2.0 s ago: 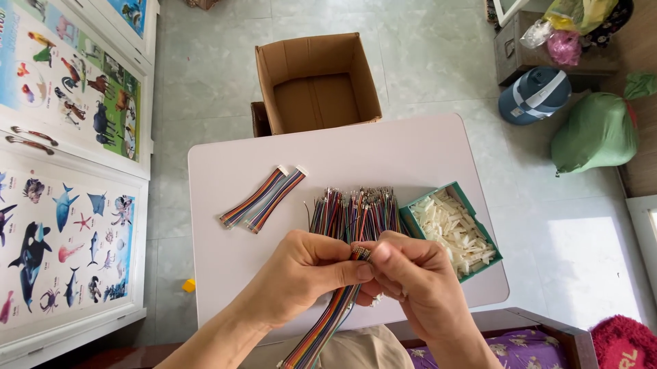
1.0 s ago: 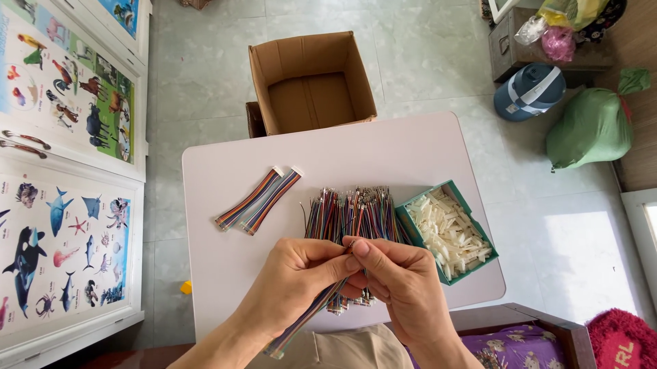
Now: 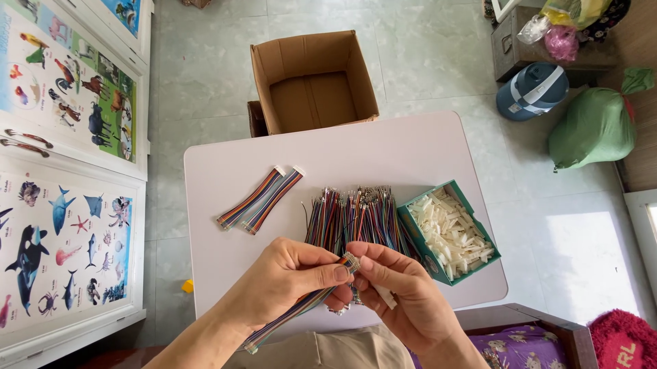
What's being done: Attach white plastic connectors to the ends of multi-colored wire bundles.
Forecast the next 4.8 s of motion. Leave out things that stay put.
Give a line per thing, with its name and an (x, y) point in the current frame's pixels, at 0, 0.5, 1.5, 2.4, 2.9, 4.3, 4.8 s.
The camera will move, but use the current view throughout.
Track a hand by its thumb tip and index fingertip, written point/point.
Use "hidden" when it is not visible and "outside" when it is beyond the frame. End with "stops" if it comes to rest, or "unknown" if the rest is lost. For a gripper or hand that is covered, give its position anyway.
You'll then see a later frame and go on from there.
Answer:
multi-colored wire bundle: (300, 305) (298, 322) (281, 310) (283, 315) (280, 314) (277, 312) (280, 292)
white plastic connector: (356, 261) (352, 277) (356, 289) (357, 293) (355, 293) (344, 287) (346, 264)
left hand: (347, 275)/(354, 283) (351, 303)/(356, 310) (343, 304)/(337, 314) (343, 311)/(345, 317) (340, 311)/(341, 315) (335, 303)/(325, 321) (337, 279)/(324, 293)
right hand: (369, 262)/(353, 247) (361, 282)/(346, 266) (366, 287)/(349, 277) (368, 289)/(354, 283) (367, 289)/(351, 282) (347, 293)/(343, 291) (349, 270)/(343, 267)

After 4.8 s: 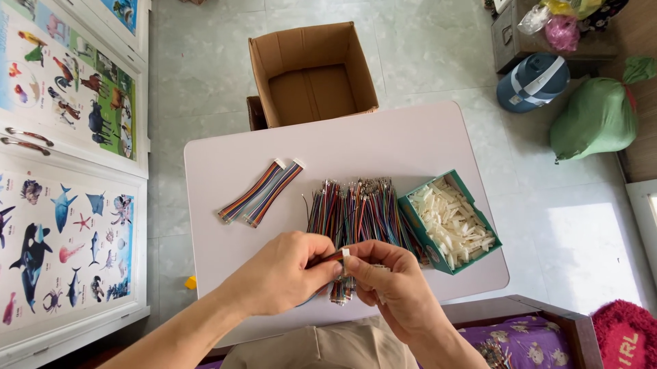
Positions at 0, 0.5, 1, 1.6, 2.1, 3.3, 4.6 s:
multi-colored wire bundle: (281, 285) (286, 285) (282, 279) (286, 276) (283, 279) (282, 279) (292, 248)
white plastic connector: (346, 257) (351, 269) (351, 263) (353, 267) (349, 264) (349, 261) (360, 250)
left hand: (337, 271)/(324, 285) (328, 267)/(321, 272) (331, 263)/(325, 269) (330, 276)/(323, 284) (333, 277)/(326, 285) (330, 276)/(322, 279) (334, 269)/(332, 269)
right hand: (350, 263)/(344, 261) (356, 272)/(350, 266) (357, 266)/(349, 260) (357, 269)/(350, 266) (355, 268)/(350, 262) (354, 264)/(348, 259) (371, 248)/(361, 244)

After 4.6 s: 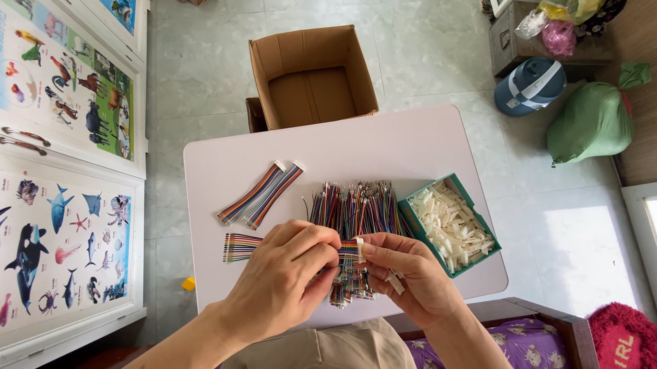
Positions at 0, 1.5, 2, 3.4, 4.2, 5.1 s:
multi-colored wire bundle: (292, 248) (257, 194) stops
multi-colored wire bundle: hidden (360, 222) (345, 212) (327, 298) (319, 303) (305, 298)
white plastic connector: (360, 250) (291, 173) stops
left hand: (334, 269)/(332, 270) (360, 254)/(374, 254) (359, 261)/(372, 256) (355, 262)/(366, 265) (351, 263)/(357, 271) (343, 274)/(355, 276)
right hand: (370, 248)/(360, 245) (373, 272)/(370, 289) (356, 274)/(344, 284) (369, 216)/(349, 247) (346, 246)/(337, 251) (362, 249)/(348, 238)

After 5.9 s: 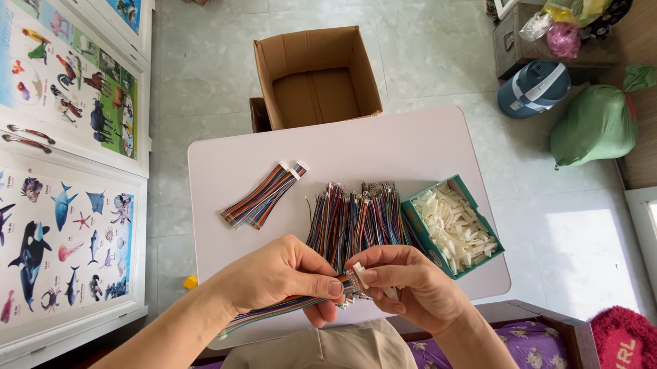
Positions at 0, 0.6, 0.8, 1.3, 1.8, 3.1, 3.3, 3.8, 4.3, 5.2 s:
multi-colored wire bundle: (287, 304) (283, 303) (282, 304) (282, 302) (283, 305) (279, 287) (276, 285) (287, 260) (267, 197) (269, 197)
white plastic connector: (360, 275) (356, 277) (353, 274) (348, 276) (348, 275) (346, 268) (342, 267) (351, 260) (308, 182) (307, 188)
left hand: (339, 292)/(338, 304) (341, 293)/(336, 304) (340, 293)/(335, 303) (339, 294)/(335, 302) (340, 290)/(337, 299) (332, 281)/(323, 296) (328, 285)/(320, 295) (331, 275)/(331, 270) (296, 203)/(297, 182) (365, 299)/(359, 316)
right hand: (369, 275)/(354, 265) (366, 277)/(351, 267) (363, 274)/(351, 265) (356, 279)/(348, 268) (351, 278)/(347, 271) (351, 271)/(350, 264) (346, 273)/(344, 268) (356, 262)/(353, 259) (357, 267)/(357, 280) (361, 299)/(378, 316)

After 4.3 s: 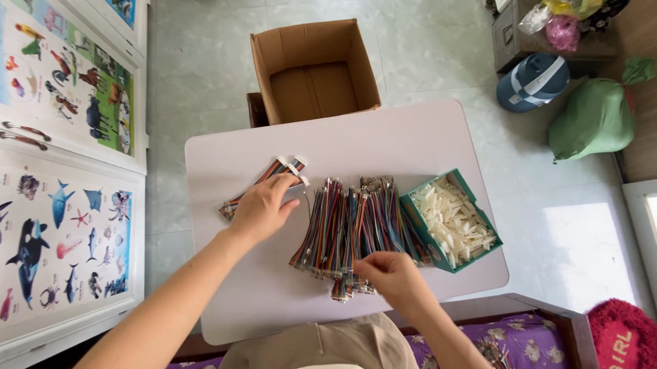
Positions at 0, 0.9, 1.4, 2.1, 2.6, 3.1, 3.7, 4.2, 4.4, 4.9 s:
multi-colored wire bundle: hidden (373, 246) (352, 220) (335, 222) (334, 292) (326, 302) (330, 303) (306, 281) (307, 298) (289, 303)
white plastic connector: hidden hidden hidden hidden hidden hidden hidden (359, 250) (351, 254) (362, 276)
left hand: (294, 202)/(294, 182) (362, 297)/(356, 314) (355, 259)/(366, 258) (345, 241)/(355, 247) (363, 262)/(372, 260) (358, 266)/(363, 272) (357, 262)/(366, 272) (337, 246)/(350, 248) (344, 273)/(356, 273) (342, 294)/(342, 301)
right hand: (355, 266)/(355, 279) (359, 298)/(375, 314) (350, 282)/(344, 293) (348, 290)/(357, 302) (390, 228)/(363, 243) (362, 238)/(341, 248) (352, 239)/(340, 246) (373, 248)/(362, 211) (368, 253)/(351, 244) (370, 272)/(356, 264)

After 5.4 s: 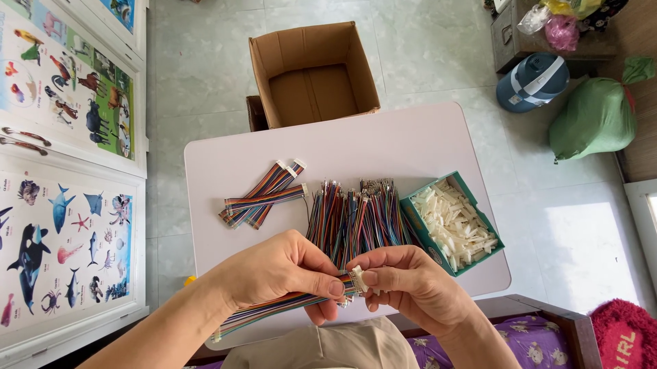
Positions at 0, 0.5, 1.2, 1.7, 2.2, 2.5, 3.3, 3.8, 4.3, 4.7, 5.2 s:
multi-colored wire bundle: (284, 303) (279, 304) (274, 305) (273, 305) (274, 305) (274, 303) (275, 285) (286, 261) (250, 199) stops
white plastic connector: (359, 279) (353, 272) (340, 279) (339, 276) (337, 273) (337, 274) (341, 267) (352, 254) (286, 181) stops
left hand: (339, 294)/(340, 302) (338, 291)/(334, 301) (331, 298)/(325, 308) (335, 289)/(328, 305) (327, 289)/(324, 307) (333, 286)/(327, 305) (332, 283)/(325, 299) (327, 274)/(325, 268) (285, 184)/(281, 183) (344, 256)/(353, 275) (356, 263)/(374, 266)
right hand: (371, 277)/(355, 266) (362, 272)/(349, 264) (343, 290)/(337, 285) (343, 283)/(338, 278) (340, 280)/(334, 273) (340, 281)/(335, 276) (348, 269)/(344, 267) (359, 256)/(352, 251) (346, 268)/(369, 281) (375, 274)/(378, 285) (366, 284)/(336, 299)

